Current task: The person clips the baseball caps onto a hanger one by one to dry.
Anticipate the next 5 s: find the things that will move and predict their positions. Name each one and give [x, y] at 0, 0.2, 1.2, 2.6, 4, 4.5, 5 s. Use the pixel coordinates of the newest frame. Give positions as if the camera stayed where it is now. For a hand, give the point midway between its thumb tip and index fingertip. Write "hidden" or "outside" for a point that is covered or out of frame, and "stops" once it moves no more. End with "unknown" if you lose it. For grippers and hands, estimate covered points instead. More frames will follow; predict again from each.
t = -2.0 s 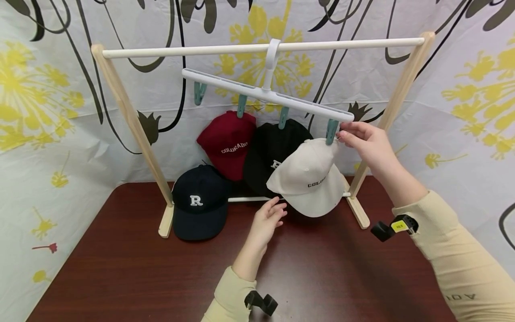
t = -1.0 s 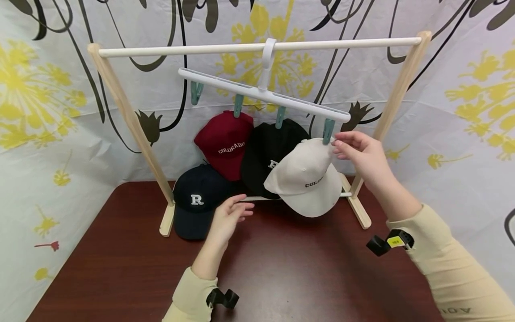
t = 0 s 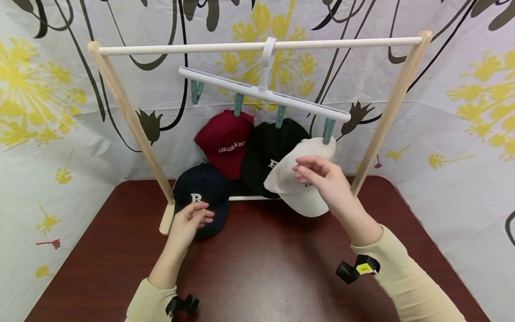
left hand: [212, 208] [204, 209] [172, 211] [179, 210] [179, 214] [180, 218] [185, 220]
right hand: [302, 165] [294, 172] [252, 202] [234, 210] [233, 211] [238, 211] [237, 216]

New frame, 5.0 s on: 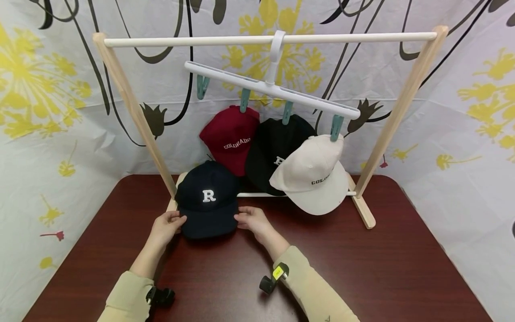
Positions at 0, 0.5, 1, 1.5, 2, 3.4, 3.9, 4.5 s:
navy baseball cap with white R: [208, 199] [208, 205] [204, 209] [204, 210] [203, 210] [196, 200] [193, 196] [186, 188]
left hand: [188, 216] [189, 222] [186, 227] [184, 227] [183, 226] [169, 209] [167, 203] [162, 199]
right hand: [240, 213] [240, 216] [239, 218] [238, 219] [237, 220] [228, 213] [227, 210] [223, 201]

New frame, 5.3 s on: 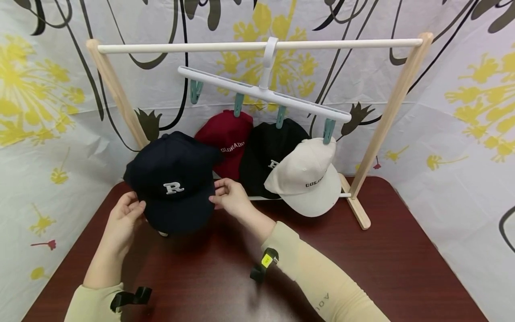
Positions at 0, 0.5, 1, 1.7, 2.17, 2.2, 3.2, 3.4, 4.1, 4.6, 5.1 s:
navy baseball cap with white R: [173, 182] [165, 174] [163, 174] [163, 170] [162, 169] [162, 169] [163, 170] [163, 170] [164, 175] [167, 181] [167, 186]
left hand: [149, 198] [142, 192] [141, 192] [139, 185] [134, 182] [134, 182] [136, 181] [136, 182] stops
right hand: [215, 192] [216, 177] [215, 142] [212, 106] [207, 96] [206, 95] [201, 95] [201, 94] [198, 94] [196, 99] [193, 107]

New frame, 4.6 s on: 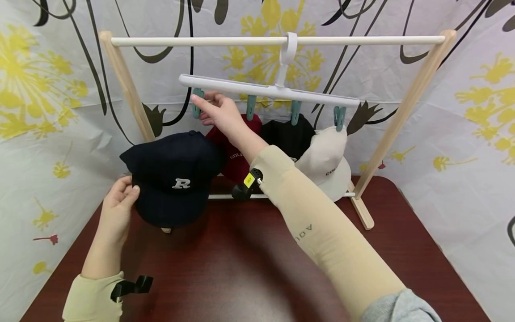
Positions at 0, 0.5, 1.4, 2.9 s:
left hand: [143, 182] [141, 183] [143, 179] [142, 172]
right hand: [202, 95] [199, 103] [198, 114] [197, 126]

